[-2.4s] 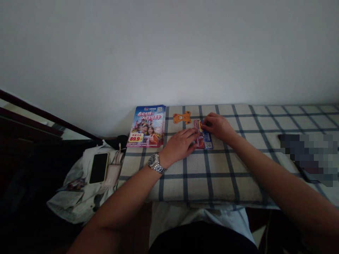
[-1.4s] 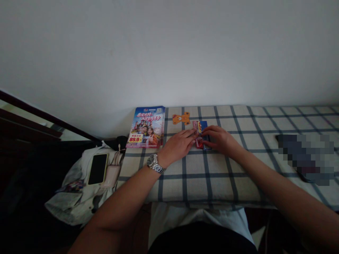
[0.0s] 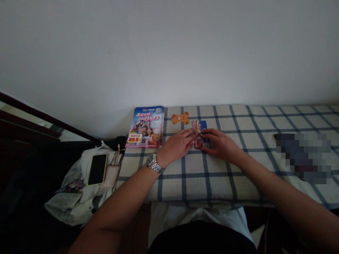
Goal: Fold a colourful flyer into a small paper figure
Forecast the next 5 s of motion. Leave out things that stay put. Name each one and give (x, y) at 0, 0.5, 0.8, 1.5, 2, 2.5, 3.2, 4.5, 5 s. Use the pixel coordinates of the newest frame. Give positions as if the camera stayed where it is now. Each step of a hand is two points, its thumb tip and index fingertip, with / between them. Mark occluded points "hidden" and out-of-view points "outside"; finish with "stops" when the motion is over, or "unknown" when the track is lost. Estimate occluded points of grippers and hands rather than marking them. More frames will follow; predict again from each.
folded colourful flyer: (198, 135) (198, 135) (198, 135) (198, 135) (197, 135) (191, 134) (192, 133) (196, 132) (196, 134)
left hand: (195, 142)/(199, 135) (194, 142)/(199, 136) (193, 142)/(198, 137) (195, 144)/(198, 135) (196, 143)/(197, 135) (193, 144)/(195, 129) (191, 139)/(194, 132) (186, 132)/(187, 119) (195, 146)/(200, 140)
right hand: (203, 148)/(200, 138) (205, 149)/(199, 141) (208, 153)/(200, 146) (205, 136)/(199, 131) (202, 135)/(197, 129) (200, 139)/(195, 133) (202, 138)/(196, 135) (207, 131)/(205, 125) (205, 133)/(201, 127)

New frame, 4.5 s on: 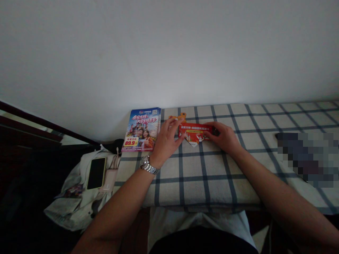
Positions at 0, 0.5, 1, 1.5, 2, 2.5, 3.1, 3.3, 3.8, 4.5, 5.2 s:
left hand: (184, 134)/(184, 120) (193, 148)/(198, 141) (187, 141)/(191, 134) (187, 140)/(190, 133) (189, 143)/(193, 134) (190, 143)/(192, 132) (189, 144)/(193, 136) (190, 145)/(193, 137) (190, 141)/(193, 138) (187, 138)/(192, 132) (187, 137)/(193, 135)
right hand: (205, 132)/(204, 126) (204, 134)/(199, 128) (201, 139)/(199, 138) (200, 140)/(195, 135) (200, 140)/(195, 133) (201, 141)/(195, 137) (199, 143)/(195, 139) (200, 143)/(195, 139) (200, 141)/(196, 140) (201, 137)/(198, 134) (199, 134)/(198, 134)

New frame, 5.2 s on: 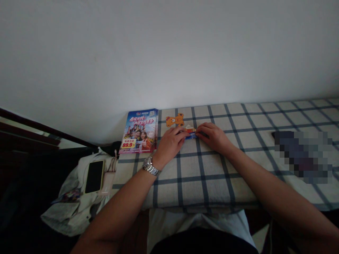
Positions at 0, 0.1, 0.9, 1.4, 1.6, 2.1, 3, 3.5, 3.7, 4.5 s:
folded colourful flyer: (191, 133) (191, 133) (190, 134) (190, 135) (192, 136) (193, 141) stops
left hand: (185, 138)/(191, 136) (185, 139)/(191, 136) (185, 140)/(192, 135) (191, 144)/(195, 138) (193, 146)/(196, 141) (195, 151)/(198, 144) (193, 149)/(195, 142) stops
right hand: (197, 135)/(196, 135) (197, 135)/(196, 135) (198, 142)/(191, 137) (199, 140)/(194, 137) (199, 139)/(195, 136) (200, 140)/(194, 138) (200, 141)/(192, 135) (199, 141)/(192, 135) (199, 141)/(192, 135) (197, 143)/(193, 135)

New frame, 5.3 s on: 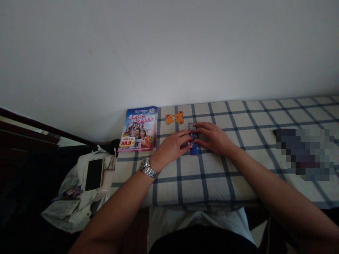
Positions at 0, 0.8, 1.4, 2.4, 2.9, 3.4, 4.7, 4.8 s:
right hand: (196, 140)/(193, 133) (196, 141)/(193, 133) (197, 142)/(193, 134) (197, 140)/(193, 134) (198, 140)/(194, 134) (197, 134)/(196, 132) (196, 122)/(197, 123) (196, 121)/(197, 122)

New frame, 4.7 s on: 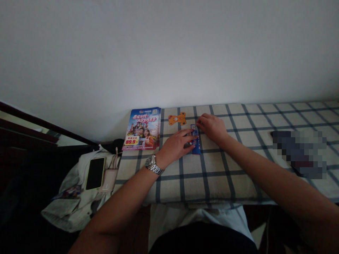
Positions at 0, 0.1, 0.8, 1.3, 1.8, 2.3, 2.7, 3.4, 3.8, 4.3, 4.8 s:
right hand: (198, 123)/(198, 124) (198, 122)/(198, 123) (199, 133)/(200, 133) (199, 134)/(200, 135) (200, 142)/(201, 142) (200, 152)/(202, 151) (202, 155)/(200, 152) (205, 161)/(199, 158) (204, 142)/(199, 142) (197, 132)/(196, 132) (198, 129)/(197, 129)

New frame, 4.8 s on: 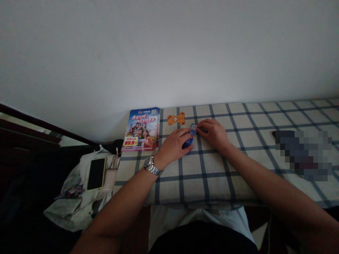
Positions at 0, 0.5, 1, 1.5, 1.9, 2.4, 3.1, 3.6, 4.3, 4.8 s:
folded colourful flyer: (189, 136) (189, 136) (189, 136) (190, 129) (190, 129) (192, 129) (188, 130) (190, 133) stops
left hand: (193, 146)/(195, 137) (192, 145)/(196, 138) (192, 145)/(196, 137) (187, 138)/(193, 130) (189, 142)/(192, 130) (189, 143)/(192, 131) (191, 143)/(194, 132) (183, 137)/(190, 131) (183, 137)/(191, 131) (186, 141)/(193, 134)
right hand: (198, 129)/(196, 129) (200, 126)/(200, 128) (200, 127)/(200, 128) (192, 143)/(189, 126) (192, 143)/(190, 124) (197, 138)/(197, 121) (197, 139)/(191, 128) (196, 145)/(188, 131) (197, 156)/(185, 146) (197, 138)/(193, 126)

